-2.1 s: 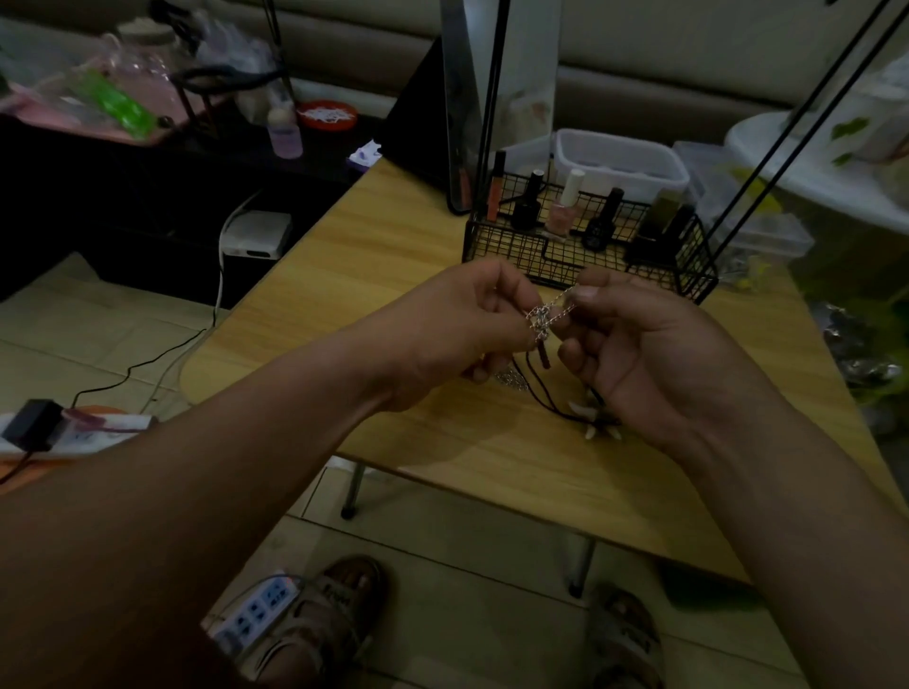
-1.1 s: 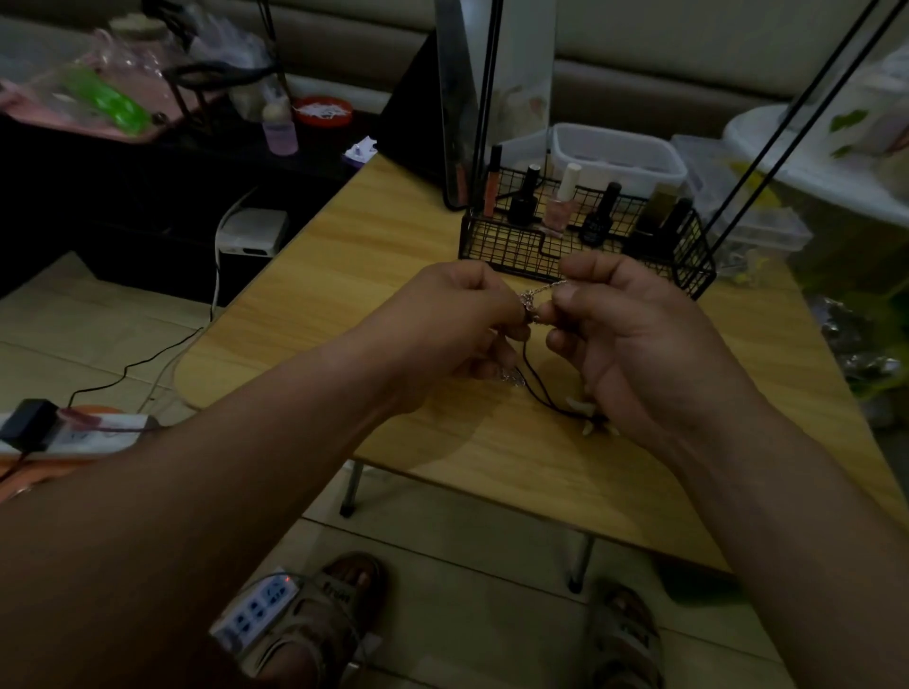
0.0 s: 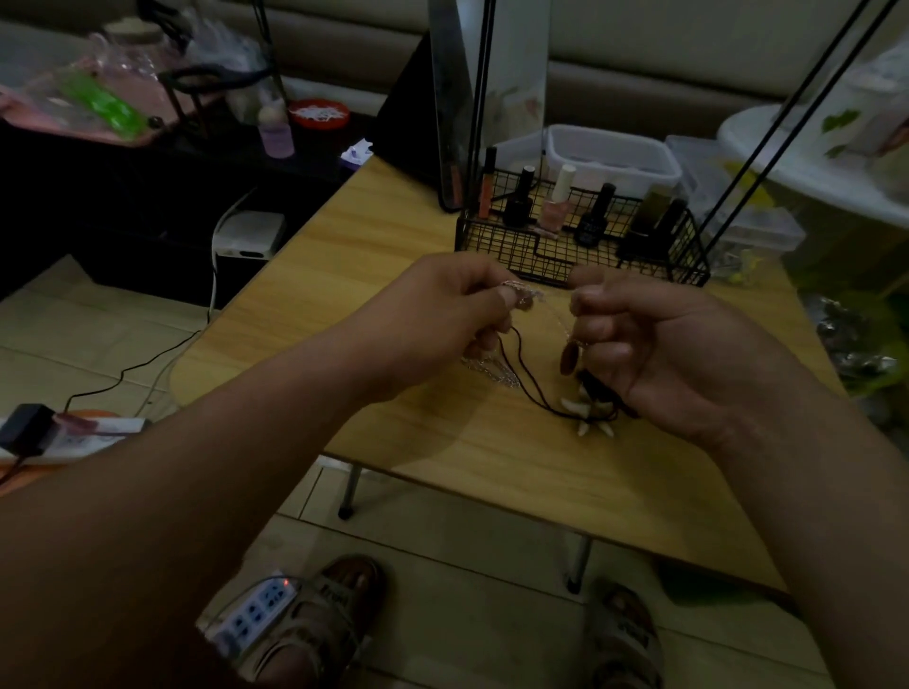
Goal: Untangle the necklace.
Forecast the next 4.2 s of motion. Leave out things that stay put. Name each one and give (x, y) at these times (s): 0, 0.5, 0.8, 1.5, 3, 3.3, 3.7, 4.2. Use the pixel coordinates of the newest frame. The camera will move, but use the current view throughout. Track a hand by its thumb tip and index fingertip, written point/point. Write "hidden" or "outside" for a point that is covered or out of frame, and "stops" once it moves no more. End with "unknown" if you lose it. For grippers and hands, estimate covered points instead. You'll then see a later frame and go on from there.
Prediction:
tangled metal chain necklace with pendant: (523, 301) (522, 316) (520, 299) (540, 287) (534, 292) (535, 298) (536, 299) (535, 313)
left hand: (505, 295)/(523, 309) (509, 306)/(507, 331) (490, 289)/(490, 307) (514, 292)/(511, 309) (512, 289)/(516, 298) (519, 298)/(514, 297) (516, 297)/(519, 308) (519, 306)/(512, 310)
right hand: (577, 305)/(568, 283) (537, 315)/(529, 334) (552, 297)/(533, 321) (579, 262)/(558, 296) (544, 296)/(547, 294) (543, 290)/(536, 301) (548, 293)/(543, 304) (543, 305)/(549, 318)

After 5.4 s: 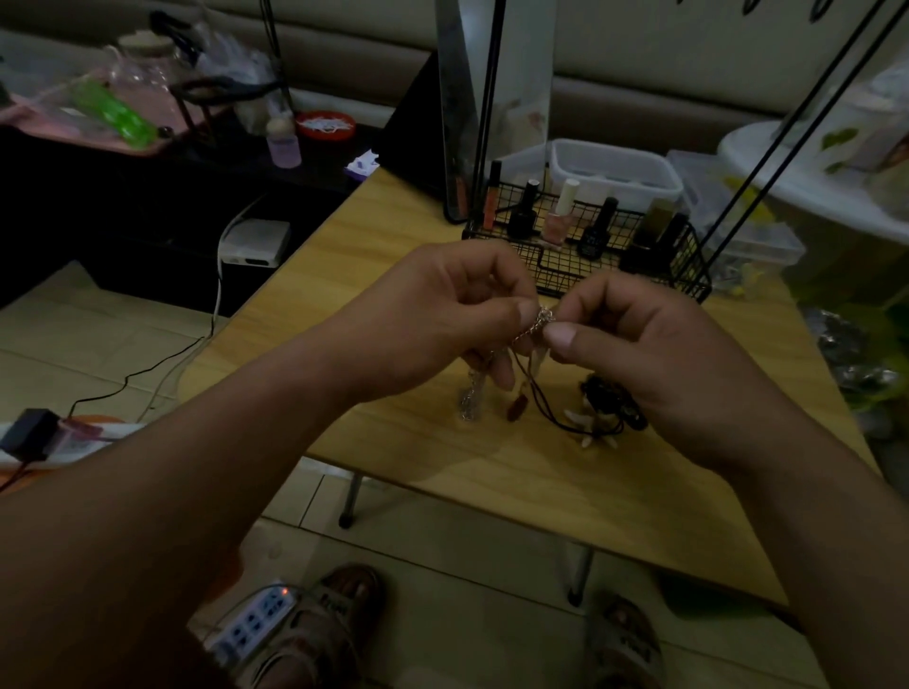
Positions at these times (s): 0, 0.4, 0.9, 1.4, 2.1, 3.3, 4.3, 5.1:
tangled metal chain necklace with pendant: (538, 324) (544, 323) (535, 325) (545, 316) (549, 307) (557, 345) (551, 329) (555, 336)
left hand: (522, 314)/(520, 316) (519, 317)/(520, 326) (514, 317)/(515, 324) (531, 324)/(540, 289) (534, 307)/(527, 305) (547, 365)/(552, 367) (533, 336)/(530, 341) (541, 342)/(540, 350)
right hand: (552, 332)/(554, 332) (563, 326)/(563, 326) (545, 323)/(539, 322) (557, 314)/(556, 319) (575, 310)/(556, 320) (577, 326)/(562, 317) (558, 331)/(553, 335) (559, 342)/(558, 344)

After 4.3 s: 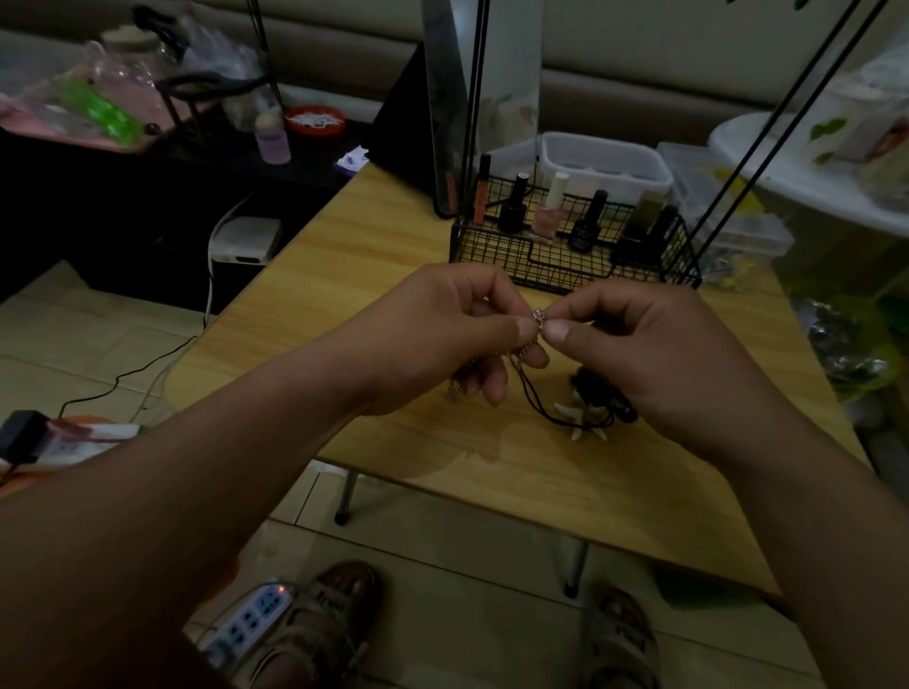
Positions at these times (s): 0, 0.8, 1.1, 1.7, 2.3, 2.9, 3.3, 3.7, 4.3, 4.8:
tangled metal chain necklace with pendant: (538, 322) (543, 329) (548, 337) (556, 340) (552, 328) (542, 342) (546, 350) (536, 320) (542, 331) (536, 311)
left hand: (521, 329)/(518, 335) (529, 335)/(528, 344) (535, 342)/(531, 351) (540, 340)/(539, 340) (531, 317)/(529, 321) (530, 331)/(535, 305) (534, 338)/(535, 348) (525, 308)/(528, 322) (528, 330)/(540, 324) (523, 308)/(519, 310)
right hand: (545, 324)/(541, 328) (546, 335)/(546, 337) (554, 335)/(553, 341) (562, 337)/(565, 343) (569, 326)/(581, 331) (565, 333)/(556, 349) (569, 318)/(566, 348) (566, 319)/(564, 344) (566, 332)/(563, 347) (570, 331)/(577, 339)

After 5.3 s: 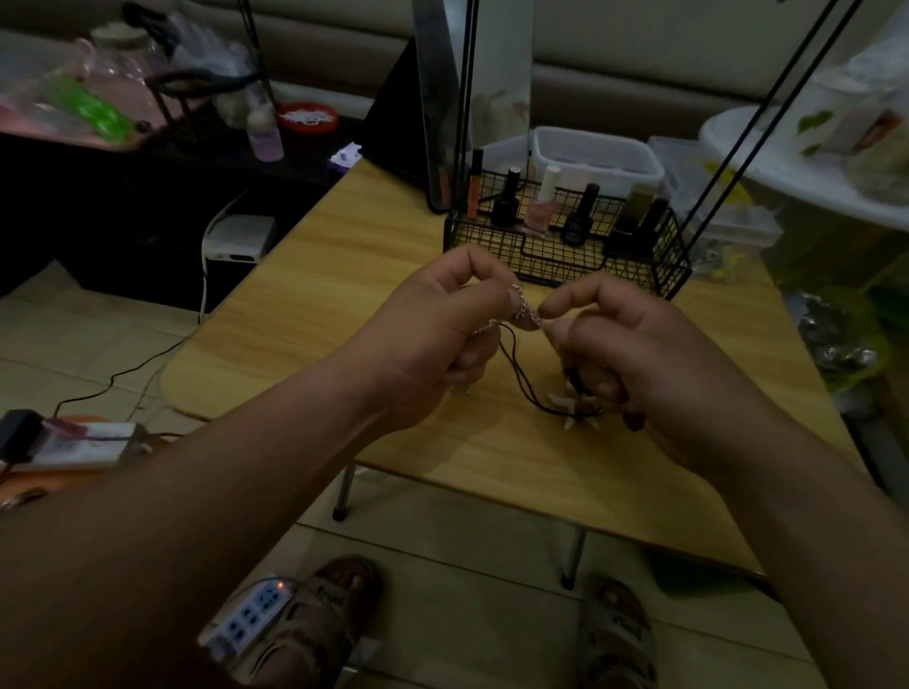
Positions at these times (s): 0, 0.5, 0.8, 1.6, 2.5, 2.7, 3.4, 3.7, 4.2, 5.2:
tangled metal chain necklace with pendant: (523, 308) (533, 311) (529, 324) (535, 346) (528, 335) (575, 348) (533, 298) (538, 311) (584, 322) (579, 331)
left hand: (510, 305)/(509, 295) (524, 311)/(518, 314) (515, 312)/(507, 311) (515, 336)/(529, 336) (531, 283)/(516, 353) (552, 327)/(504, 341) (518, 281)/(511, 287) (525, 297)/(526, 278) (512, 350)/(546, 321) (553, 409)/(557, 381)
right hand: (556, 327)/(545, 322) (538, 327)/(535, 327) (551, 325)/(542, 341) (555, 336)/(552, 353) (565, 329)/(564, 347) (562, 326)/(568, 345) (585, 320)/(587, 334) (597, 315)/(595, 330) (604, 312)/(602, 325) (636, 287)/(638, 304)

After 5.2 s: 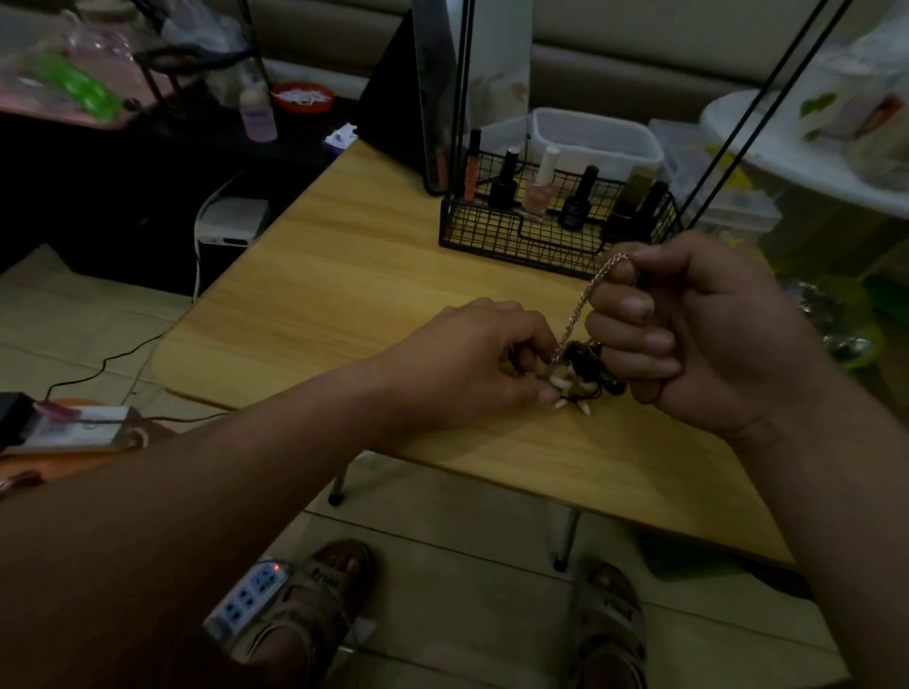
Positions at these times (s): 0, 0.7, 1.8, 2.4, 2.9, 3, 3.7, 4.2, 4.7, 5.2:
tangled metal chain necklace with pendant: (577, 313) (491, 340) (510, 345) (516, 336) (528, 331) (528, 332) (517, 350) (513, 352) (508, 340) (515, 348)
left hand: (549, 391)/(554, 364) (452, 329)/(462, 328) (480, 343)/(498, 342) (475, 341)/(507, 319) (510, 337)/(519, 326) (511, 340)/(517, 330) (502, 341)/(503, 350) (504, 361)/(498, 355) (489, 334)/(494, 340) (503, 341)/(500, 326)
right hand: (634, 267)/(636, 283) (572, 354)/(552, 367) (585, 385)/(569, 384) (531, 355)/(525, 353) (529, 336)/(524, 351) (532, 337)/(526, 353) (524, 344)/(523, 360) (520, 346)/(515, 358) (524, 329)/(520, 338) (543, 322)/(537, 332)

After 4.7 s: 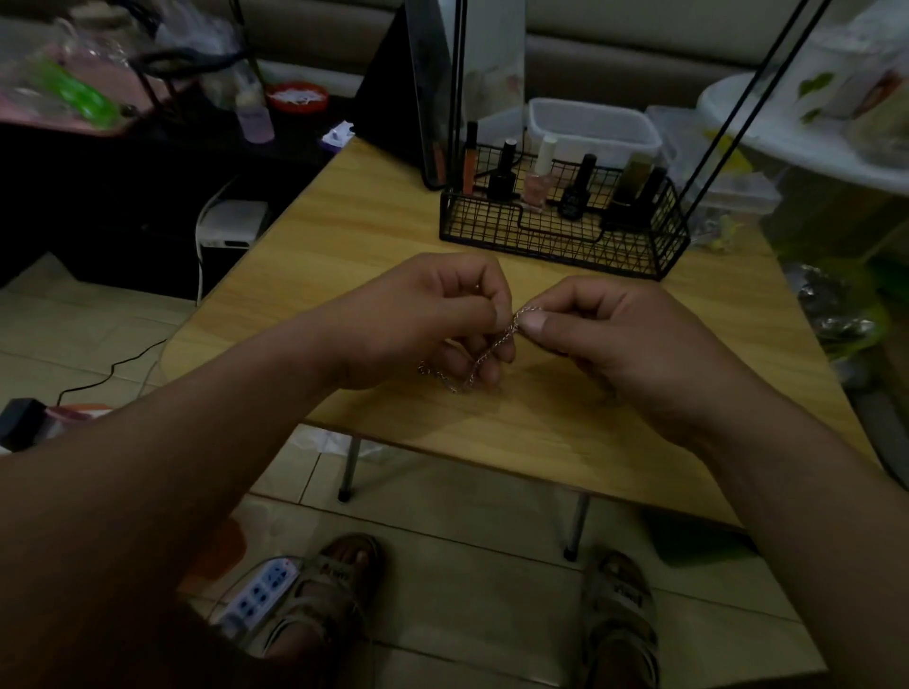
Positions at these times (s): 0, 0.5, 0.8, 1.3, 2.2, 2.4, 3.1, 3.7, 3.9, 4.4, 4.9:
tangled metal chain necklace with pendant: (511, 328) (519, 336) (519, 332) (515, 328) (518, 325) (520, 324) (520, 317) (529, 328) (526, 327) (515, 325) (526, 304)
left hand: (492, 324)/(497, 329) (507, 330)/(504, 315) (510, 318)/(517, 297) (507, 309)/(522, 297) (500, 309)/(500, 328) (496, 311)/(501, 324) (500, 301)/(506, 310) (525, 304)/(515, 319) (517, 281)/(518, 331) (515, 301)/(508, 322) (503, 273)/(501, 315)
right hand: (527, 317)/(524, 326) (546, 309)/(540, 319) (529, 332)/(529, 335) (522, 325)/(525, 337) (541, 310)/(544, 334) (547, 311)/(548, 339) (522, 314)/(533, 325) (528, 328)/(541, 328) (527, 325)/(539, 324) (518, 327)/(533, 324) (549, 318)/(557, 322)

